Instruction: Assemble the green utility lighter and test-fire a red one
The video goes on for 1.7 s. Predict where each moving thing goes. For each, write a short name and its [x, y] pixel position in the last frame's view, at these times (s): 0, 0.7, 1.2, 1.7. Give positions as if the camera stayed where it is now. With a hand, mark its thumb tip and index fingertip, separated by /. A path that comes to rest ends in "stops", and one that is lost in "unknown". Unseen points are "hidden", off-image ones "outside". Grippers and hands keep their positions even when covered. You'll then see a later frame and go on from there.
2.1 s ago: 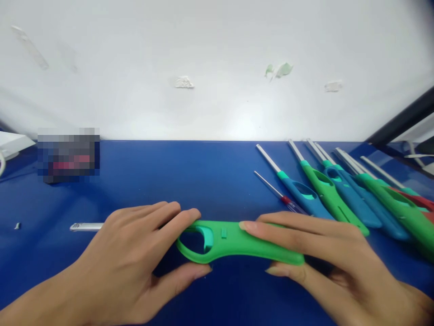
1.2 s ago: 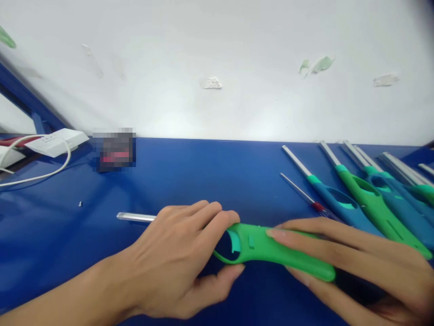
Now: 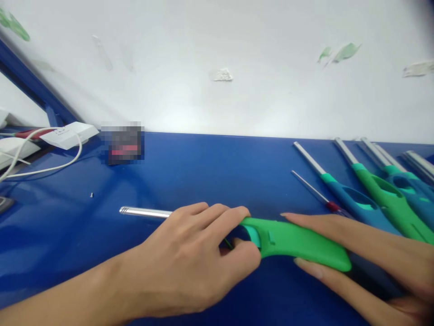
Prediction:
green utility lighter: [263, 238] [273, 254] [273, 261] [276, 261]
left hand: [230, 235]/[235, 257] [220, 250]/[245, 274] [218, 244]/[241, 270] [246, 250]/[255, 262]
right hand: [303, 257]/[287, 223] [305, 274]/[299, 234] [317, 283]/[298, 246] [318, 279]/[277, 249]

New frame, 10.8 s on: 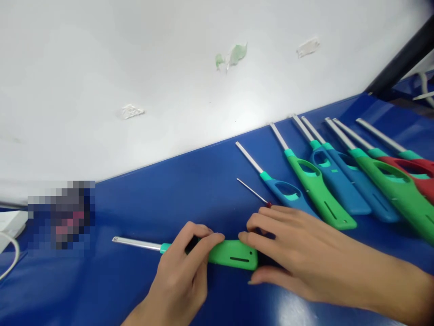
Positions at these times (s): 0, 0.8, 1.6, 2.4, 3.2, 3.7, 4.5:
green utility lighter: [212, 251] [195, 249] [196, 252] [200, 253] [199, 258] [200, 261] [196, 259]
left hand: [196, 240]/[223, 239] [160, 274]/[184, 291] [210, 248]/[218, 232] [206, 247]/[219, 242] [208, 256]/[221, 250] [218, 265]/[225, 241] [220, 277]/[219, 229]
right hand: [244, 272]/[245, 248] [247, 236]/[236, 230] [249, 250]/[235, 234] [261, 252]/[234, 247] [240, 268]/[230, 255] [231, 273]/[246, 281] [228, 296]/[223, 245]

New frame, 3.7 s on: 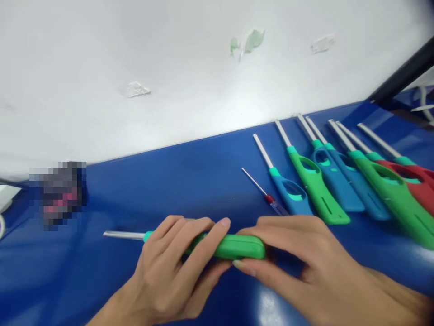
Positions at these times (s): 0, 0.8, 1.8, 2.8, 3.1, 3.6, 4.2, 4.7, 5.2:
green utility lighter: [200, 243] [196, 241] [191, 260] [144, 230] [150, 229] [151, 228] [159, 244] [168, 244] [169, 246]
left hand: [218, 247]/[225, 226] [219, 258]/[219, 215] [218, 273]/[219, 248] [162, 213]/[170, 227] [167, 213]/[180, 218] [168, 214]/[183, 209] [178, 225]/[192, 230] [178, 236]/[194, 224] [178, 238]/[196, 228]
right hand: [231, 255]/[243, 265] [227, 276]/[223, 230] [241, 265]/[234, 242] [175, 246]/[185, 249] [197, 236]/[200, 250] [225, 218]/[209, 222] [210, 228]/[204, 230] [214, 237]/[203, 230] [205, 233]/[199, 232]

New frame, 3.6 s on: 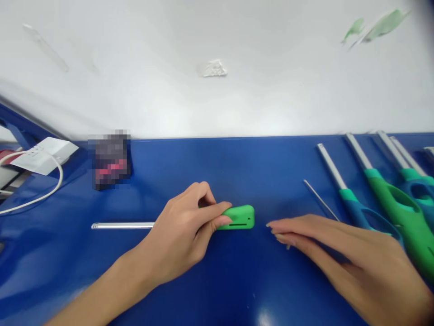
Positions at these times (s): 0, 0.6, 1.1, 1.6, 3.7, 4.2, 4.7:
green utility lighter: [200, 219] [209, 240] [222, 243] [227, 247] [220, 247] stops
screwdriver with clear and red handle: [332, 215] [332, 215] [332, 215] [332, 215] hidden [374, 237] [375, 243]
small silver screw: hidden [271, 243] [276, 251] hidden [273, 247] stops
left hand: [222, 209]/[232, 208] [236, 225]/[242, 234] [237, 239]/[252, 230] [242, 242]/[251, 234] [246, 238]/[247, 246] [245, 237]/[246, 245] [246, 236]/[245, 250]
right hand: [294, 234]/[272, 232] [282, 242]/[270, 242] [282, 253]/[267, 240] [279, 247]/[266, 242] unknown

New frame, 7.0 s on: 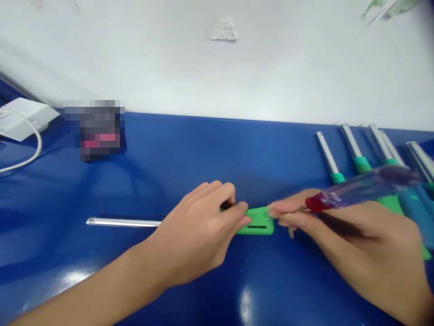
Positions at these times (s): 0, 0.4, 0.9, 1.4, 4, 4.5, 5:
green utility lighter: [218, 220] [218, 220] [218, 220] [218, 220] [198, 215] stops
screwdriver with clear and red handle: [319, 202] [322, 232] [322, 216] [327, 224] [303, 197] [318, 205] [325, 206]
left hand: [246, 209]/[245, 211] [246, 209]/[245, 211] [247, 210]/[247, 211] [239, 210]/[246, 209] [279, 206]/[299, 224] [283, 215]/[297, 228] [282, 213]/[299, 229]
right hand: [282, 208]/[278, 225] [259, 223]/[282, 234] [280, 216]/[282, 226] [267, 214]/[282, 227] unknown

